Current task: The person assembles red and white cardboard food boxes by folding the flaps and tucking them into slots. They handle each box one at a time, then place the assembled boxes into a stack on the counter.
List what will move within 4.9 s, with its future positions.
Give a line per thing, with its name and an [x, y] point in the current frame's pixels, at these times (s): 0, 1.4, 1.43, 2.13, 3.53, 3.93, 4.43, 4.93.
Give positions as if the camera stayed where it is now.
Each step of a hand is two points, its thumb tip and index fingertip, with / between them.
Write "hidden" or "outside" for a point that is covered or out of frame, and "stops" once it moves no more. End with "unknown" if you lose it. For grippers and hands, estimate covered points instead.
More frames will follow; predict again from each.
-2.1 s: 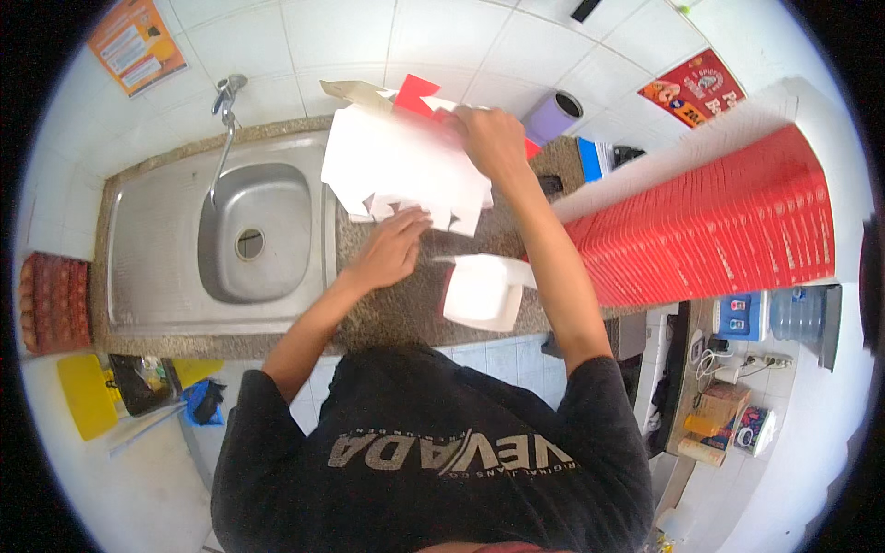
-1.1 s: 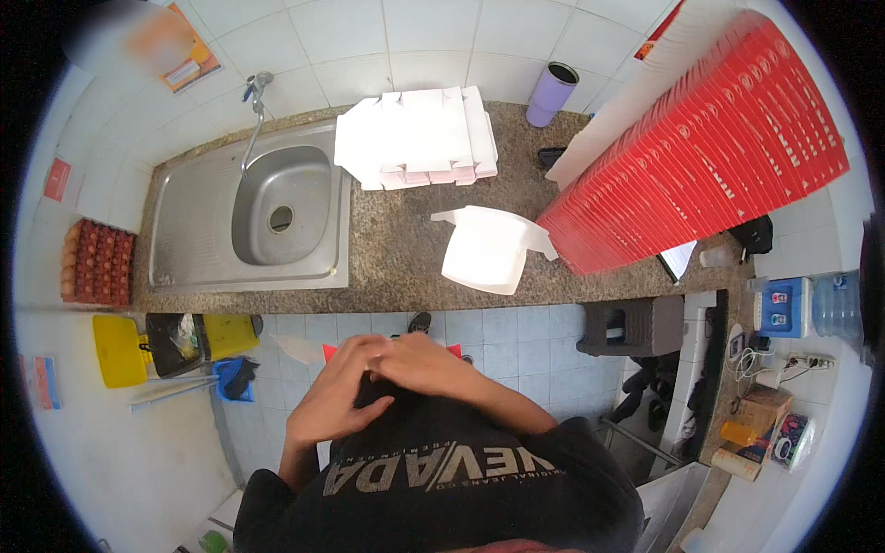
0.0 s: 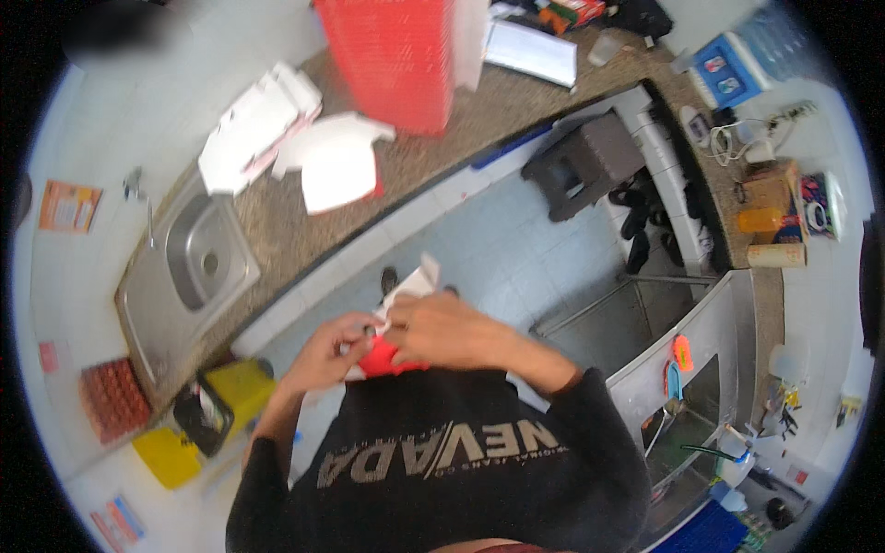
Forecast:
red and white cardboard food box: [391, 332] [382, 261] [379, 260] [417, 287] [428, 248] [399, 264] [422, 260] [416, 326]
left hand: [367, 344]/[377, 337] [319, 256]/[321, 239] [319, 253]/[324, 236] [386, 335]/[386, 314] [428, 331]/[409, 274] [326, 295]/[355, 264] [338, 282]/[355, 264] [392, 345]/[402, 336]
right hand: [403, 354]/[400, 335] [384, 314]/[383, 298] [387, 312]/[386, 296] [431, 335]/[427, 319] [399, 320]/[412, 299] [496, 262]/[491, 261] [497, 264]/[473, 266] [449, 355]/[443, 364]

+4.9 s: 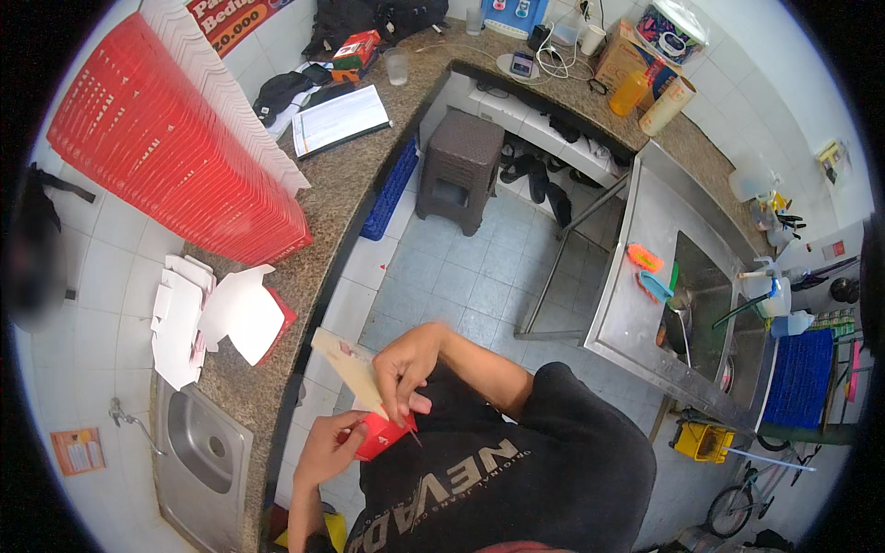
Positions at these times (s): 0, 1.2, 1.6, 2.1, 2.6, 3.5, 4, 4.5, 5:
red and white cardboard food box: [368, 408] [346, 399] [358, 396] [379, 401] [375, 394] [343, 364] [286, 359] [250, 304] [262, 301]
stack of nested red and white food boxes: [248, 314] [248, 314] [248, 314] [248, 314] [248, 314] [248, 314] [248, 314] [259, 321] [271, 327]
left hand: [363, 433]/[368, 422] [373, 435]/[357, 405] [319, 424]/[326, 414] [365, 416]/[357, 415] [380, 412]/[364, 405] [364, 424]/[300, 389] [266, 411]/[265, 382] [226, 333]/[231, 328] [241, 332]/[245, 326]
right hand: [403, 415]/[406, 425] [382, 423]/[386, 410] [378, 403]/[392, 391] [388, 414]/[414, 402] [388, 399]/[400, 381] [404, 403]/[385, 340] [328, 347]/[330, 305] [264, 275]/[267, 266] [282, 279]/[282, 267]

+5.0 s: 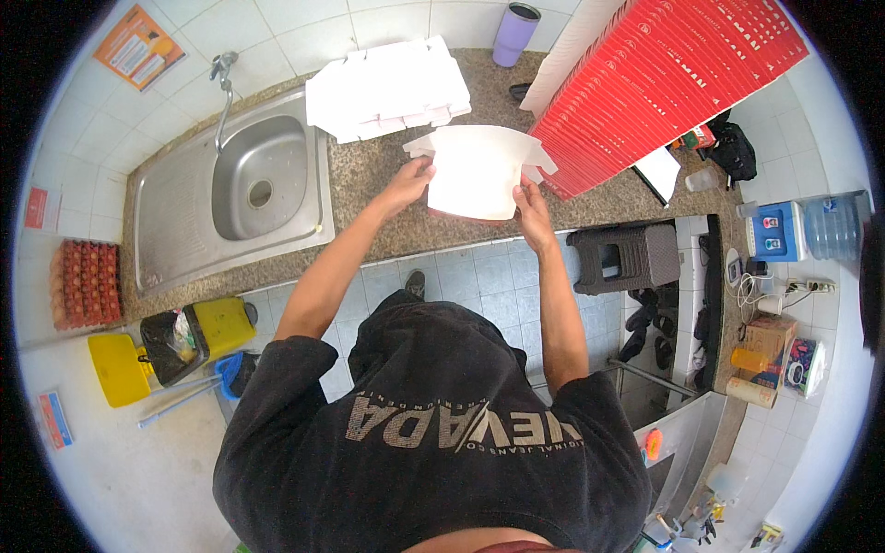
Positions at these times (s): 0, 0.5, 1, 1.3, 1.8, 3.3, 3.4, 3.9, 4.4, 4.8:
stack of nested red and white food boxes: [468, 200] [466, 214] [462, 215] [460, 216] [462, 216] [457, 221] stops
right hand: [514, 186]/[515, 175] [511, 182]/[514, 167] [507, 184]/[509, 170] [504, 182]/[504, 167] [503, 185]/[506, 166] [504, 186]/[507, 190] stops

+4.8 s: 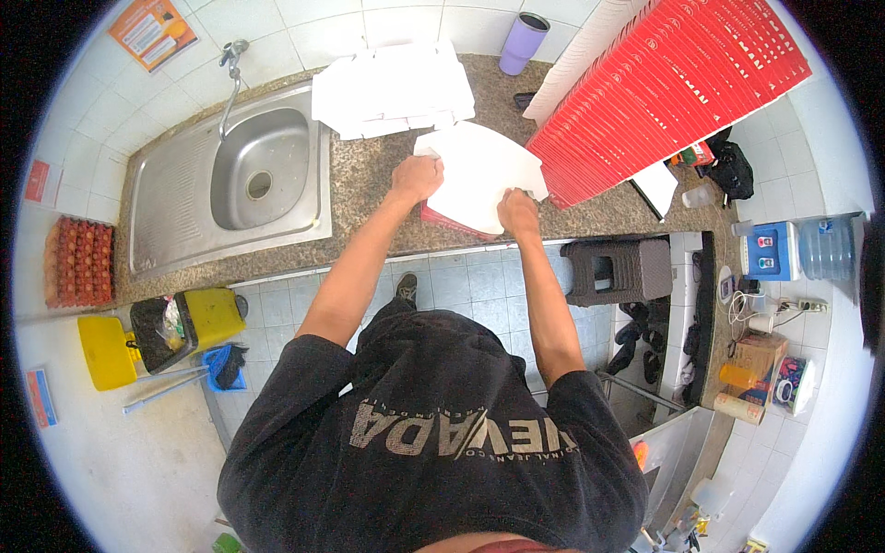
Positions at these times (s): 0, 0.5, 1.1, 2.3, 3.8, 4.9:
red and white cardboard food box: [387, 87] [387, 87] [387, 87] [387, 101] [387, 360] [468, 390]
left hand: [438, 164]/[427, 175] [437, 167]/[431, 171] [438, 170]/[432, 173] [369, 234]/[379, 239] [396, 390]/[408, 354] [440, 373]/[452, 373]
right hand: [506, 191]/[508, 201] [504, 193]/[505, 203] [504, 193]/[507, 209] [417, 97]/[420, 94] [404, 388]/[399, 380] [470, 401]/[473, 380]

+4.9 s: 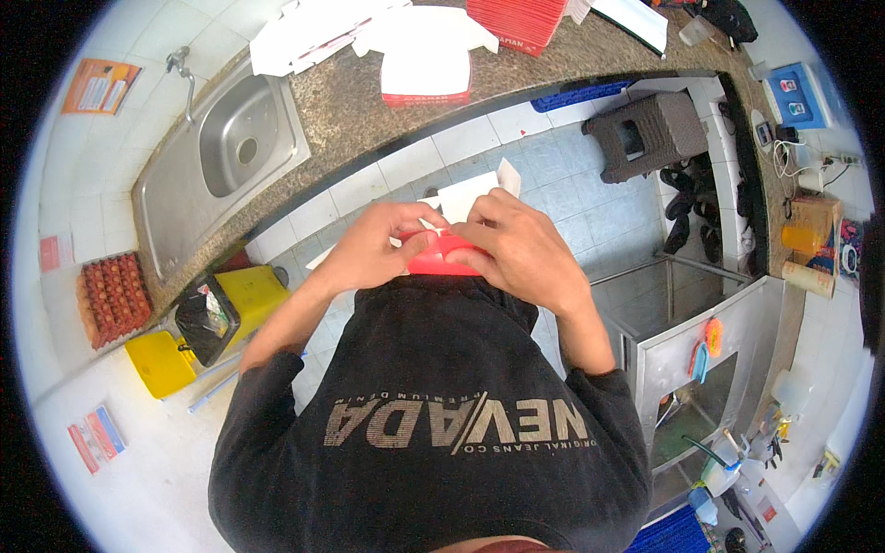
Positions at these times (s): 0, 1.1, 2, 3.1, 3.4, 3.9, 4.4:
red and white cardboard food box: [440, 235] [437, 204] [462, 225] [432, 183] [458, 180] [447, 220] [445, 254]
left hand: [427, 239]/[442, 237] [402, 179]/[405, 154] [462, 231]/[467, 210] [361, 223]/[387, 195] [365, 212]/[406, 187] [408, 228]/[406, 172] [446, 253]/[450, 254]
right hand: [461, 258]/[458, 233] [481, 223]/[483, 215] [489, 241]/[488, 233] [514, 223]/[516, 207] [538, 177]/[519, 165] [483, 218]/[471, 213] [488, 266]/[485, 268]

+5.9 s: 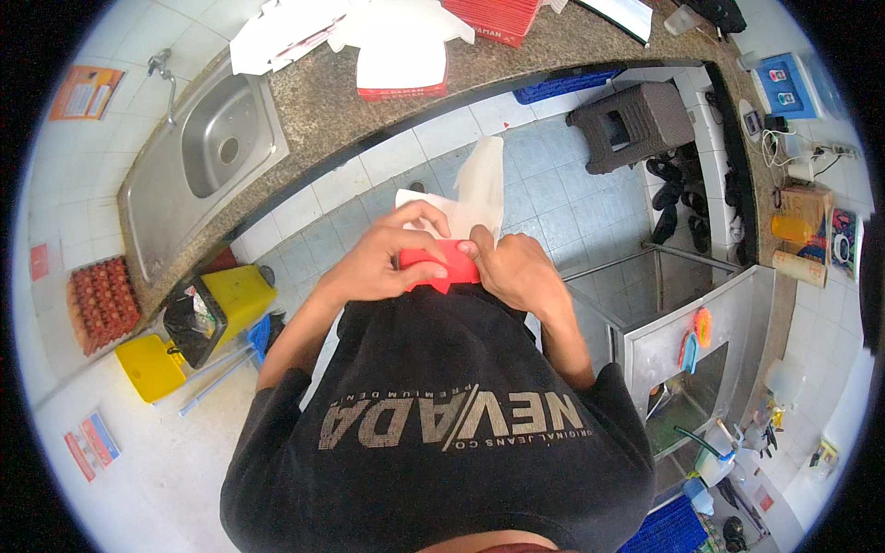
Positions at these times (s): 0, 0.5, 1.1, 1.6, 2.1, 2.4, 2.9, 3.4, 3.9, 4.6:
red and white cardboard food box: [448, 242] [460, 250] [456, 168] [461, 176] [422, 126] [414, 45] [409, 46] [410, 54] stops
left hand: [439, 270]/[433, 260] [450, 277]/[445, 259] [485, 277]/[464, 197] [433, 243]/[387, 164] [357, 140]/[365, 125] [358, 60]/[361, 49] [363, 52]/[369, 48] [364, 56]/[368, 58] [361, 51]/[366, 56] [367, 51]/[375, 61]
right hand: [464, 246]/[484, 246] [467, 273]/[484, 269] [461, 264]/[501, 201] [486, 259]/[511, 197] [485, 155]/[486, 128] [470, 55]/[476, 45] [457, 44]/[460, 41] [451, 56]/[457, 50] [449, 51]/[452, 49] [452, 45]/[459, 53]

